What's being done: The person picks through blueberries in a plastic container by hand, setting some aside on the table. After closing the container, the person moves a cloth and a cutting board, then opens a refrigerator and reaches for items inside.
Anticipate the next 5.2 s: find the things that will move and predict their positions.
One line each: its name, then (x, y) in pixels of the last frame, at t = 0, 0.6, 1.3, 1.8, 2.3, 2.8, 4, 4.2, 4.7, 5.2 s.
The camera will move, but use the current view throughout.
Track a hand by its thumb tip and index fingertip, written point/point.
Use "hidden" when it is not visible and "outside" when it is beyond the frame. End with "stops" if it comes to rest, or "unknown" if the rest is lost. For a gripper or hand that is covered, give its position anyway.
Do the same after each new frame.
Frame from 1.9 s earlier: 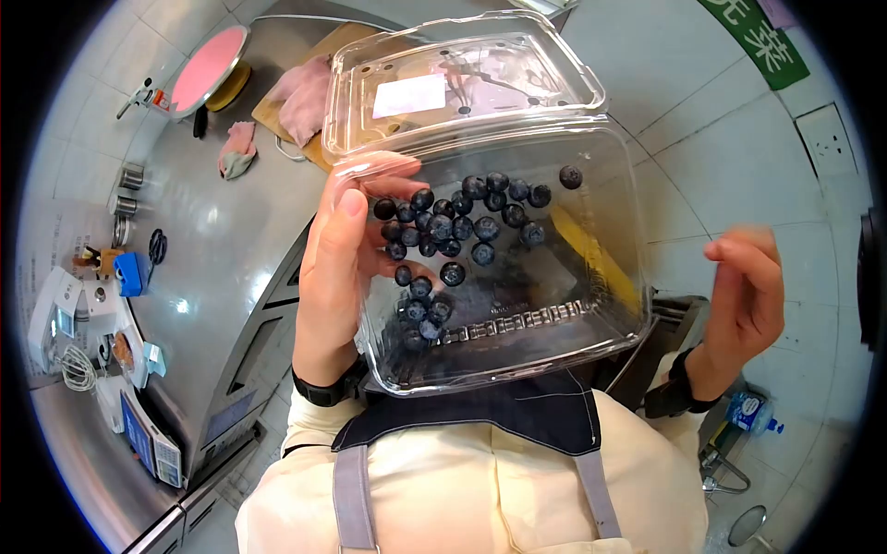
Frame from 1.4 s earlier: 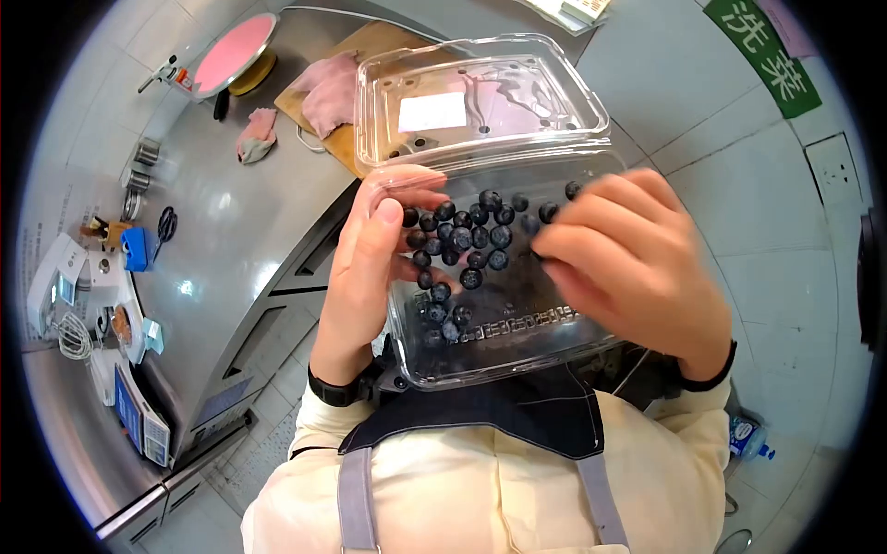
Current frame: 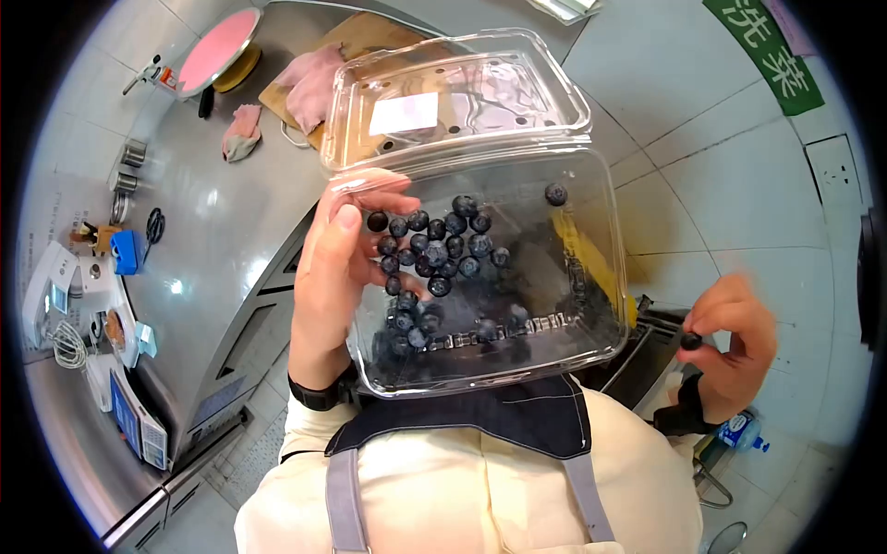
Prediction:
clear plastic clamshell container of blueberries: (478, 235) (518, 245) (476, 231) (486, 212) (505, 217) (472, 218) (479, 224) (468, 220) (493, 221) (489, 215)
blueberry: (556, 194) (594, 217) (575, 233) hidden hidden hidden hidden hidden hidden hidden
blueberry: hidden hidden hidden hidden hidden hidden (592, 274) (671, 349) hidden hidden
left hand: (347, 195)/(395, 172) (392, 192)/(435, 174) (367, 195)/(406, 175) (358, 172)/(400, 151) (379, 161)/(422, 145) (352, 178)/(399, 157) (362, 181)/(406, 162) (344, 183)/(389, 161) (383, 171)/(425, 156) (390, 180)/(428, 162)
right hand: (673, 360)/(699, 324) (690, 280)/(707, 258) (579, 245)/(575, 211) (624, 316)/(626, 295) (688, 256)/(698, 226) (483, 253)/(488, 246) (587, 284)/(576, 232) (666, 359)/(674, 336) (613, 299)/(607, 273) (470, 297)/(468, 282)

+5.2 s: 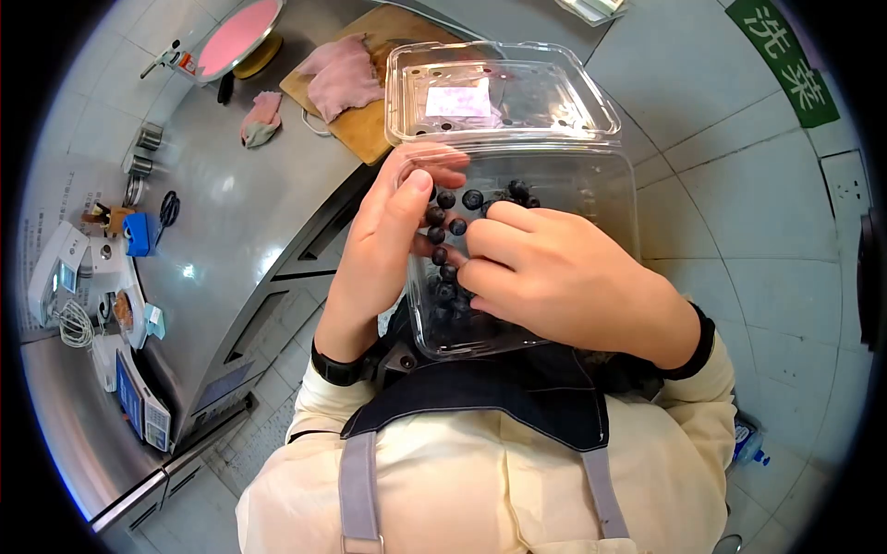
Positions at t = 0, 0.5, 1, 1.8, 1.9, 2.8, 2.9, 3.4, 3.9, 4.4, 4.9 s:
clear plastic clamshell container of blueberries: (516, 208) (515, 202) (499, 210) (524, 215) (512, 213) (502, 215) (499, 215) (495, 203) (490, 202) (498, 190) (496, 191)
blueberry: hidden (538, 288) (631, 311) hidden hidden hidden hidden hidden hidden hidden hidden
left hand: (420, 167)/(456, 152) (412, 149)/(449, 137) (389, 166)/(433, 147) (400, 149)/(454, 145) (369, 152)/(428, 144) (326, 145)/(408, 138) (323, 147)/(406, 140) (324, 144)/(408, 133) (327, 146)/(403, 138) (385, 148)/(436, 141) (384, 145)/(438, 143)
right hand: (493, 289)/(492, 273) (547, 286)/(553, 211) (609, 309)/(625, 283) (684, 293)/(701, 291) (673, 300)/(701, 292) (719, 271)/(751, 249) (721, 271)/(749, 249) (730, 274)/(756, 255) (738, 275)/(764, 256) (489, 265)/(493, 247) (522, 266)/(511, 253)

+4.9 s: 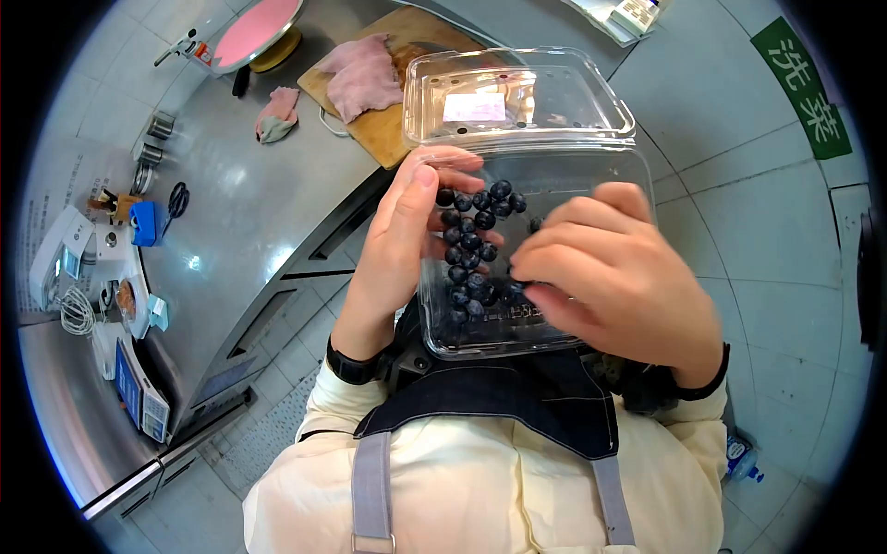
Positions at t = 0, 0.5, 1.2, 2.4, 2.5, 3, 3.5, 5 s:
clear plastic clamshell container of blueberries: (529, 212) (535, 223) (542, 233) (528, 231) (529, 232) (540, 230) (531, 216) (484, 206)
blueberry: (516, 281) (691, 336) hidden hidden hidden hidden hidden hidden
blueberry: hidden hidden hidden (724, 311) (702, 312) hidden hidden hidden
left hand: (422, 158)/(472, 158) (405, 154)/(457, 152) (450, 176)/(495, 170) (412, 172)/(463, 165) (407, 170)/(460, 163) (409, 154)/(462, 150) (388, 157)/(447, 146) (332, 175)/(398, 158)
right hand: (549, 287)/(542, 275) (669, 328)/(678, 307) (574, 255)/(577, 249) (723, 323)/(724, 297) (700, 317)/(702, 303) (631, 306)/(640, 283) (633, 294)/(638, 263) (627, 286)/(633, 249)

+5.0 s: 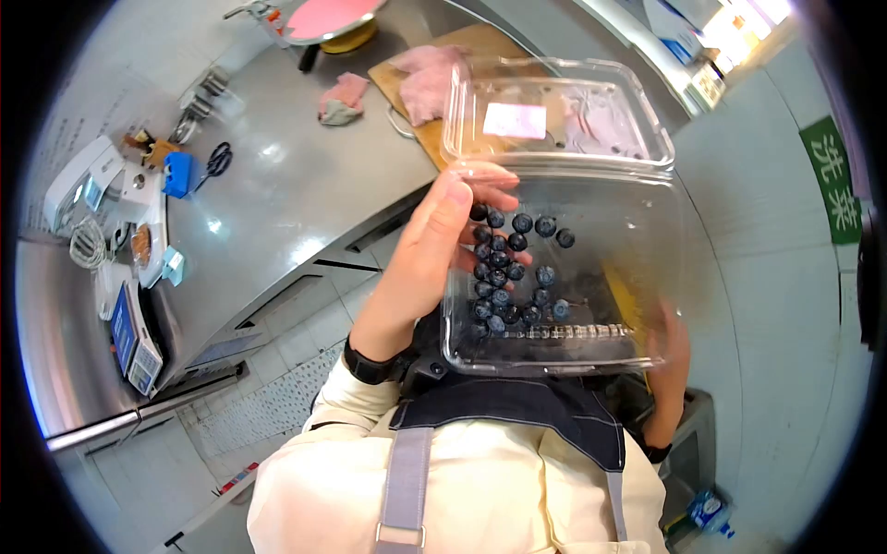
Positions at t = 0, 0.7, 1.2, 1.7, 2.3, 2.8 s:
clear plastic clamshell container of blueberries: (560, 235) (311, 186) (297, 185) stops
stainless steel refrigerator door: (277, 307) (277, 307) (277, 307) (267, 325) (268, 345) (267, 406)
left hand: (453, 175)/(503, 175) (268, 207)/(275, 196) (252, 287)/(257, 280) (282, 298)/(299, 286) (305, 328)/(314, 314) (308, 459)/(304, 471)
right hand: (650, 329)/(662, 297) (530, 224)/(518, 186) (366, 124)/(353, 98) (350, 113)/(352, 102) (386, 203)/(375, 204) (341, 311)/(330, 311)

